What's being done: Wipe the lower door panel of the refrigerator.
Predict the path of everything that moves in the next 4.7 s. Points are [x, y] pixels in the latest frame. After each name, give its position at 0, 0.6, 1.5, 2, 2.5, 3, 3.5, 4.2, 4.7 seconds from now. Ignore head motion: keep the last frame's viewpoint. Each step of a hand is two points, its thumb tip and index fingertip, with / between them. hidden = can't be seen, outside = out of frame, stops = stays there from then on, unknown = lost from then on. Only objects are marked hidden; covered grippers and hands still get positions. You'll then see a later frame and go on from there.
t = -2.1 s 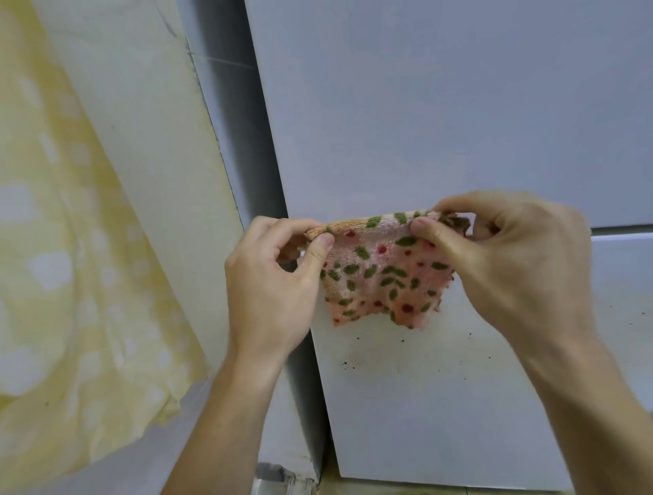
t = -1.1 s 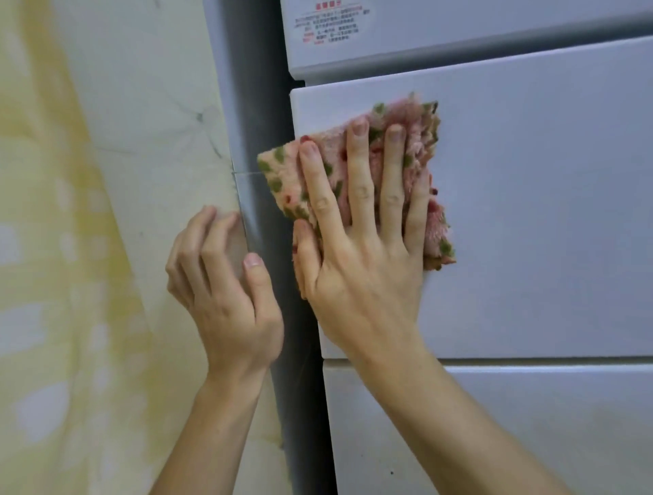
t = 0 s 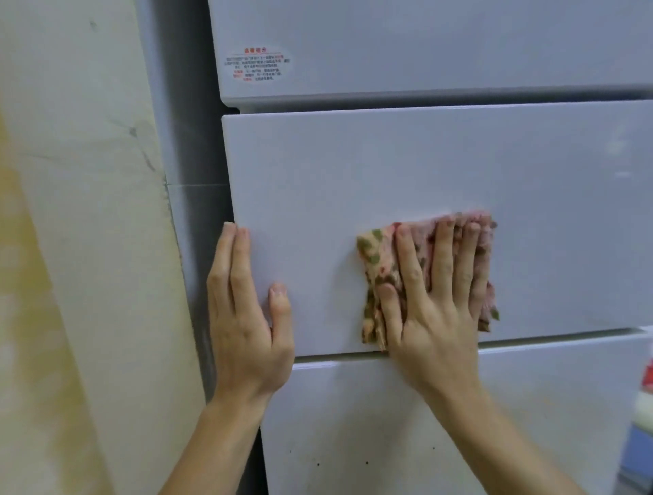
pink cloth with leaf pattern: [428, 278] [492, 307] [650, 162] [602, 337] [370, 353] [291, 381] [290, 419] [290, 490] outside
left hand: [270, 281]/[237, 232] [316, 281]/[298, 237] [325, 292]/[307, 251] [324, 297]/[307, 252] [259, 352]/[251, 311] [205, 387]/[181, 348] [215, 390]/[185, 352] [232, 410]/[214, 370] [247, 420]/[233, 378]
right hand: [387, 275]/[411, 224] [473, 308]/[485, 266] outside [595, 335]/[647, 309] [356, 367]/[351, 326] [284, 381]/[271, 351] [292, 412]/[280, 400] [292, 484]/[286, 461] outside

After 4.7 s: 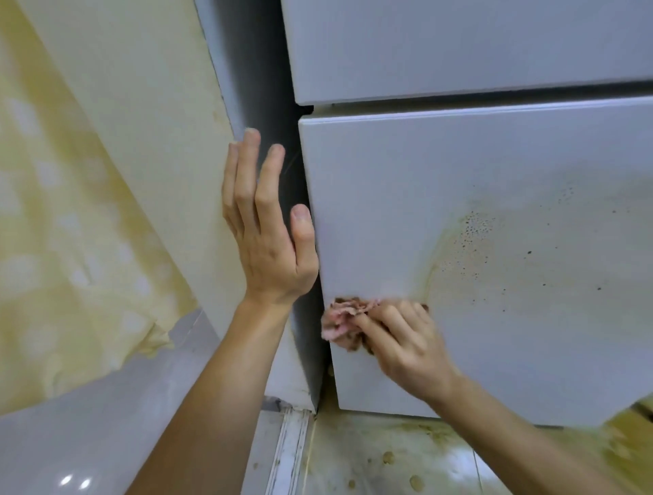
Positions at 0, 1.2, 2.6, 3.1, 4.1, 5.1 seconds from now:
pink cloth with leaf pattern: [355, 322] [476, 188] [502, 227] [484, 315] outside outside
left hand: [294, 197]/[273, 146] [371, 221]/[340, 168] [413, 245]/[431, 195] [423, 239]/[437, 192] [471, 235]/[492, 175] [539, 253]/[592, 186]
right hand: [369, 311]/[361, 306] [498, 189]/[494, 173] [545, 215]/[519, 202] [515, 316]/[498, 295] outside outside

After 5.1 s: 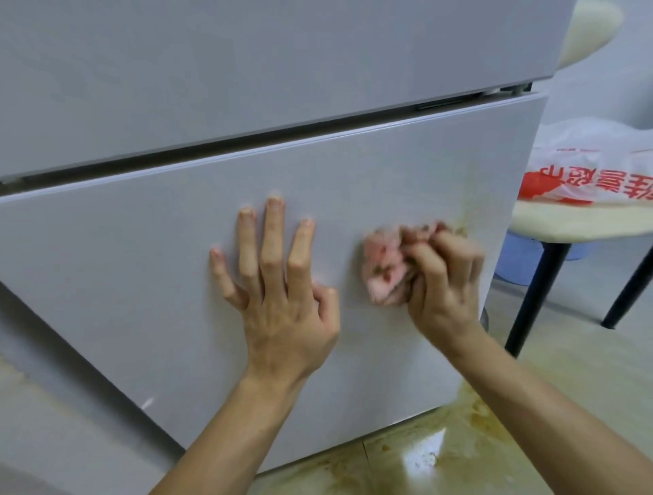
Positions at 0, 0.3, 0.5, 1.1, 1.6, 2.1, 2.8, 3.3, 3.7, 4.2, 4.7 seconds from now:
pink cloth with leaf pattern: [400, 261] [421, 250] [455, 147] [482, 180] [457, 297] [497, 220] [467, 275] [473, 208] [414, 341] [409, 199] [377, 247]
left hand: [304, 278]/[297, 217] [320, 271]/[318, 206] [327, 269]/[329, 203] [355, 262]/[365, 204] [350, 261]/[365, 206] [350, 267]/[367, 207] [338, 282]/[363, 213] [341, 298]/[358, 223] [335, 314]/[349, 240] [299, 311]/[299, 250] [293, 309]/[294, 252]
right hand: [422, 253]/[416, 238] [445, 236]/[433, 219] [507, 140]/[483, 118] [521, 161]/[500, 150] [474, 298]/[471, 273] [489, 232]/[501, 204] [456, 278]/[473, 257] [490, 222]/[505, 188] [419, 343]/[421, 322] [439, 214]/[423, 185] [401, 252]/[392, 238]

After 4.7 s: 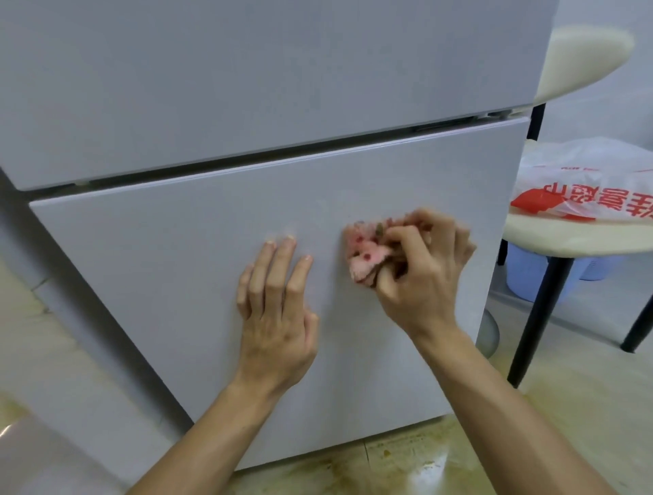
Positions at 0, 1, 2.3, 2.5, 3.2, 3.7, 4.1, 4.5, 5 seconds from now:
pink cloth with leaf pattern: [375, 249] [346, 229] [306, 239] [305, 187] [258, 212] [226, 361] [147, 270] [164, 259] [189, 384]
left hand: [299, 301]/[301, 250] [271, 304]/[275, 258] [252, 311]/[239, 265] [233, 311]/[213, 265] [199, 313]/[177, 274] [161, 323]/[144, 287] [107, 329]/[88, 274] [95, 323]/[70, 270] [63, 329]/[10, 272]
right hand: [396, 254]/[389, 242] [374, 238]/[353, 216] [321, 222]/[331, 217] [334, 204]/[322, 178] [286, 219]/[278, 200] [241, 347]/[224, 345] [169, 269]/[161, 256] [193, 256]/[179, 244] [199, 376]/[188, 373]

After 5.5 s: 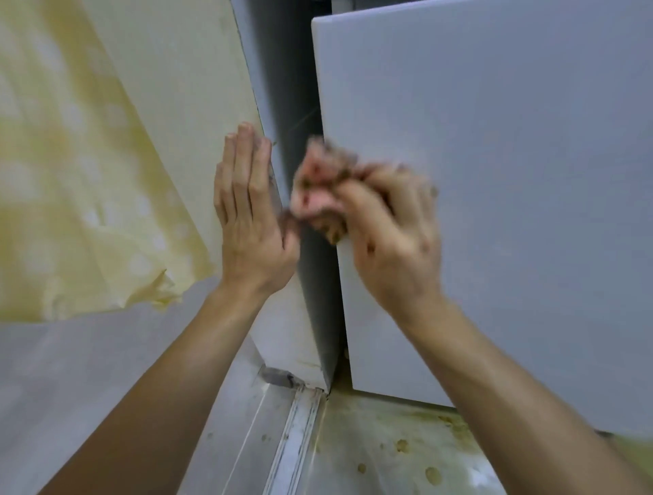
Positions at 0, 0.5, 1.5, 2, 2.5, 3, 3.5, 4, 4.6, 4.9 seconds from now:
pink cloth with leaf pattern: [329, 188] [365, 246] [399, 301] [636, 85] [476, 316] [513, 335] outside [614, 351] outside outside
left hand: [279, 203]/[252, 142] [276, 208]/[253, 158] [328, 229]/[314, 179] [364, 260]/[354, 207] [384, 261]/[390, 197] [434, 271]/[463, 211] [457, 273]/[479, 208] [478, 273]/[501, 205] [565, 266]/[648, 187] [589, 269]/outside
right hand: [344, 191]/[347, 182] [393, 242]/[381, 241] [413, 296]/[407, 293] outside [499, 301]/[487, 302] [549, 324]/[533, 331] outside outside/[635, 350] outside outside

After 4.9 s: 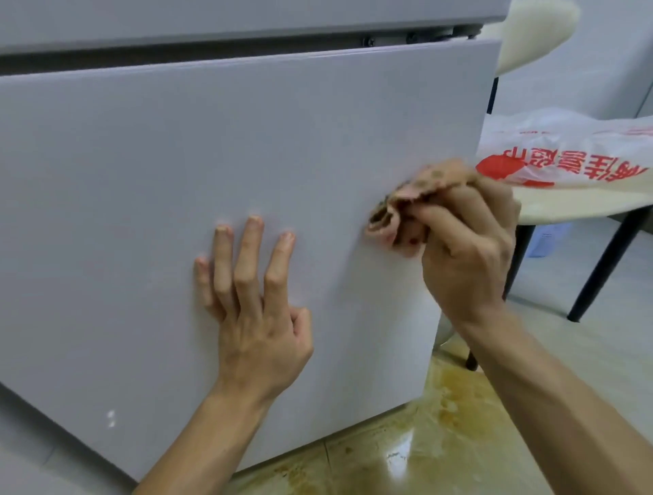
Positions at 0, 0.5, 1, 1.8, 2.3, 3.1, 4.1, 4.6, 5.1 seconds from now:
pink cloth with leaf pattern: [416, 204] [400, 360] [448, 220] [339, 292] [256, 378] [289, 382] [296, 346] [294, 398] [269, 435]
left hand: [273, 301]/[276, 227] [287, 296]/[303, 225] [316, 296]/[336, 232] [321, 324]/[315, 275] [260, 329]/[277, 340] [274, 367]/[270, 384] [200, 421]/[269, 358] [193, 407]/[221, 386] [173, 442]/[185, 348]
right hand: [435, 196]/[416, 209] [408, 365]/[400, 363] [459, 240]/[450, 216] [342, 315]/[374, 250] [283, 360]/[310, 252] [322, 214]/[380, 281] [381, 294]/[361, 248] [353, 335]/[364, 298] [351, 357]/[370, 286]

